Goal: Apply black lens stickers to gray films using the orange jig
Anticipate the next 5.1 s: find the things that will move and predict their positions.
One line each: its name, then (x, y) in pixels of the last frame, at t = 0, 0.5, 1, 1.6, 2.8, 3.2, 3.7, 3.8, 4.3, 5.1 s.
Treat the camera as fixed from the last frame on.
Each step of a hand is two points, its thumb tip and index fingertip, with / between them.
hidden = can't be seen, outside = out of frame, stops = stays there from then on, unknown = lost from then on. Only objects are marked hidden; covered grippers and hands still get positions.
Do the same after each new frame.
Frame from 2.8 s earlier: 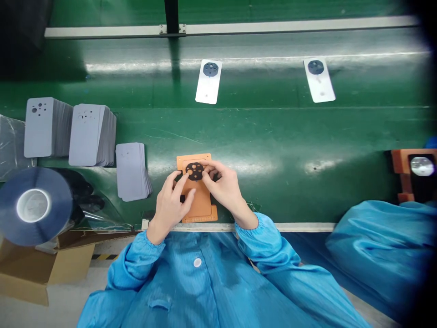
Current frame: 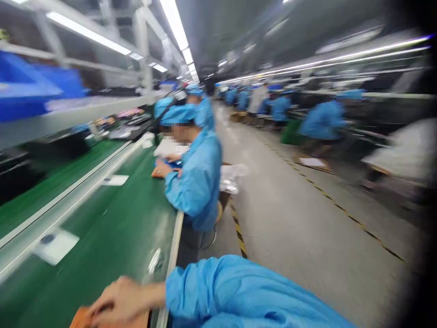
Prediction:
right hand: outside/(91, 321) outside/(91, 327) (97, 325)/(93, 315) outside outside outside outside outside outside outside/(11, 327)

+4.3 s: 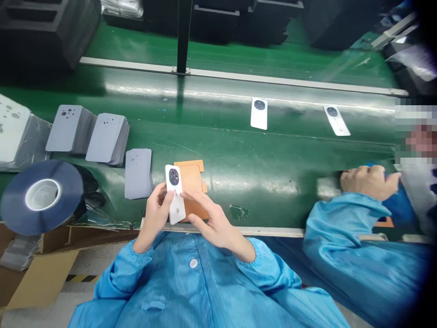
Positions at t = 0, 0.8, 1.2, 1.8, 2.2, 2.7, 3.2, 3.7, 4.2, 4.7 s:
round black lens sticker: (173, 177) (178, 106) (179, 100) (166, 99) stops
gray and white phone-back film: (175, 193) (179, 117) (181, 109) (170, 110) stops
round black lens sticker: hidden hidden hidden hidden (115, 210) (114, 215) (94, 210) (166, 187) (183, 196) (189, 178)
clear sticker backing strip: (98, 204) hidden hidden (101, 206) (118, 215) (119, 218) (107, 199) stops
left hand: (174, 191)/(173, 185) (91, 204)/(96, 199) (68, 216)/(71, 219) (111, 216)/(112, 229) (122, 220)/(128, 219) (115, 211)/(118, 204) (86, 213)/(90, 208) (162, 187)/(162, 183) (178, 186)/(178, 182) (175, 181)/(178, 178)
right hand: (188, 212)/(183, 190) (191, 126)/(191, 120) (193, 123)/(193, 120) (125, 203)/(127, 199) (123, 215)/(122, 223) (126, 212)/(117, 217) (126, 210)/(121, 207) (172, 184)/(171, 179) (188, 190)/(185, 185) (196, 175)/(191, 173)

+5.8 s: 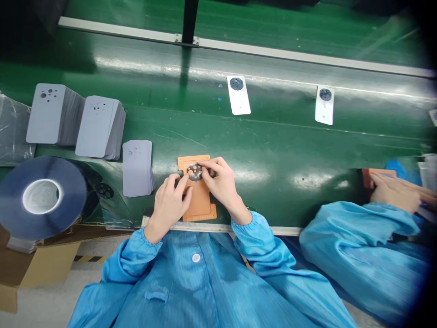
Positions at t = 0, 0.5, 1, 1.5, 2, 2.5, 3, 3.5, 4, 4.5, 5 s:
round black lens sticker: (195, 172) (196, 172) (196, 172) (196, 172) (196, 172) hidden hidden hidden hidden hidden (160, 164)
gray and white phone-back film: (137, 168) (137, 168) (137, 168) (137, 168) (157, 170) (197, 186) (196, 186) (196, 186) (196, 187) (189, 189) (169, 180)
left hand: (189, 187)/(188, 176) (187, 189)/(189, 176) (185, 192)/(188, 176) (150, 187)/(141, 177) (146, 193)/(141, 190) (193, 217)/(192, 198) (193, 219)/(199, 204) (192, 218)/(198, 204) (192, 217)/(197, 203) (181, 201)/(180, 191) (159, 189)/(159, 182)
right hand: (204, 168)/(197, 163) (204, 168)/(197, 164) (204, 167)/(198, 162) (212, 169)/(207, 164) (209, 172)/(206, 160) (208, 178)/(204, 155) (205, 178)/(202, 156) (190, 190)/(187, 173) (189, 190)/(187, 173) (195, 204)/(191, 184) (183, 195)/(177, 178)

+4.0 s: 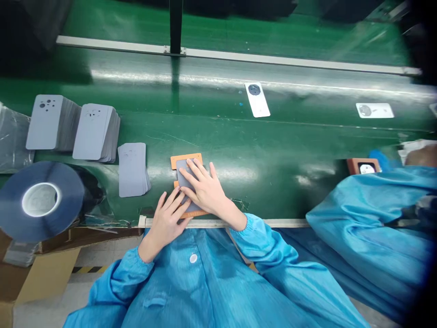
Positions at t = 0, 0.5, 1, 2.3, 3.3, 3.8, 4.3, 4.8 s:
round black lens sticker: hidden hidden (144, 166) (235, 98) stops
gray and white phone-back film: (190, 185) (183, 190) (152, 183) (234, 108) stops
round black lens sticker: hidden hidden hidden hidden (118, 199) (112, 210) (182, 178) (188, 170)
clear sticker backing strip: (100, 202) (100, 202) (100, 202) (114, 207) (115, 197) (102, 199) stops
left hand: (187, 213)/(192, 200) (175, 197)/(174, 188) (153, 186)/(154, 181) (130, 217)/(131, 227) (118, 210)/(119, 206) (95, 215)/(99, 218) (165, 184)/(167, 188) (180, 186)/(179, 176)
right hand: (183, 187)/(181, 171) (188, 199)/(184, 181) (177, 192)/(171, 176) (121, 212)/(122, 210) (138, 206)/(124, 205) (137, 201)/(129, 196) (189, 172)/(184, 170) (197, 166)/(190, 163)

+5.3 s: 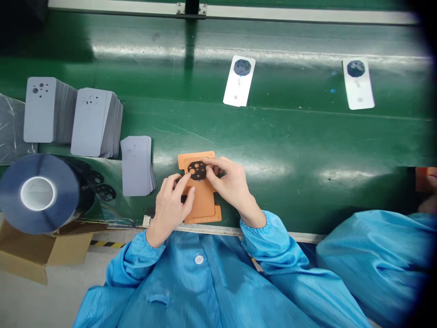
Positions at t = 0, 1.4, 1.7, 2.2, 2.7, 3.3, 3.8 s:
gray and white phone-back film: (136, 166) (136, 166) (136, 166) (136, 166) (136, 166) (173, 191) (198, 184)
left hand: (191, 188)/(190, 174) (189, 196)/(192, 176) (188, 196)/(188, 185) (142, 197)/(143, 191) (144, 200)/(133, 186) (171, 222)/(177, 220) (204, 224)/(209, 210)
right hand: (209, 168)/(201, 164) (211, 170)/(200, 162) (208, 170)/(197, 163) (205, 170)/(198, 159) (197, 176)/(194, 164) (189, 186)/(190, 150) (216, 187)/(210, 156)

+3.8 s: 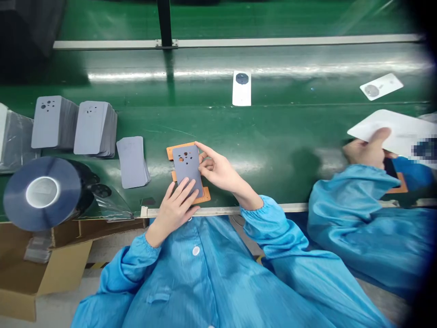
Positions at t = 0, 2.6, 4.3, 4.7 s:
round black lens sticker: hidden hidden (235, 137) (190, 93)
gray and white phone-back film: (188, 171) hidden (221, 161) (190, 113)

